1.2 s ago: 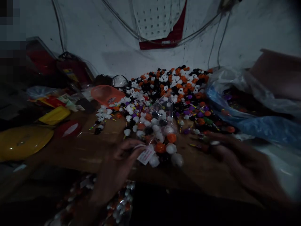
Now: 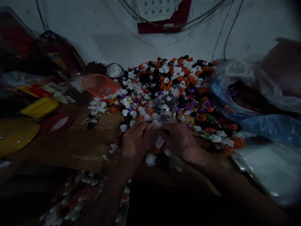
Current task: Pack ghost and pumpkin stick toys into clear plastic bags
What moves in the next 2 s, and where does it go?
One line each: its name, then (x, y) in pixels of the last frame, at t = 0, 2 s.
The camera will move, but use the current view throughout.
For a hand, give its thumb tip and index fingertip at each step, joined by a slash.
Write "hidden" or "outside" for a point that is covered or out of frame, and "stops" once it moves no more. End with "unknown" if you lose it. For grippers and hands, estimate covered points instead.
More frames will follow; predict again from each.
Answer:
clear plastic bag of ghost and pumpkin toys: (163, 138) (171, 130)
left hand: (152, 125)/(153, 130) (170, 133)/(164, 129)
right hand: (161, 132)/(159, 137) (177, 122)/(173, 121)

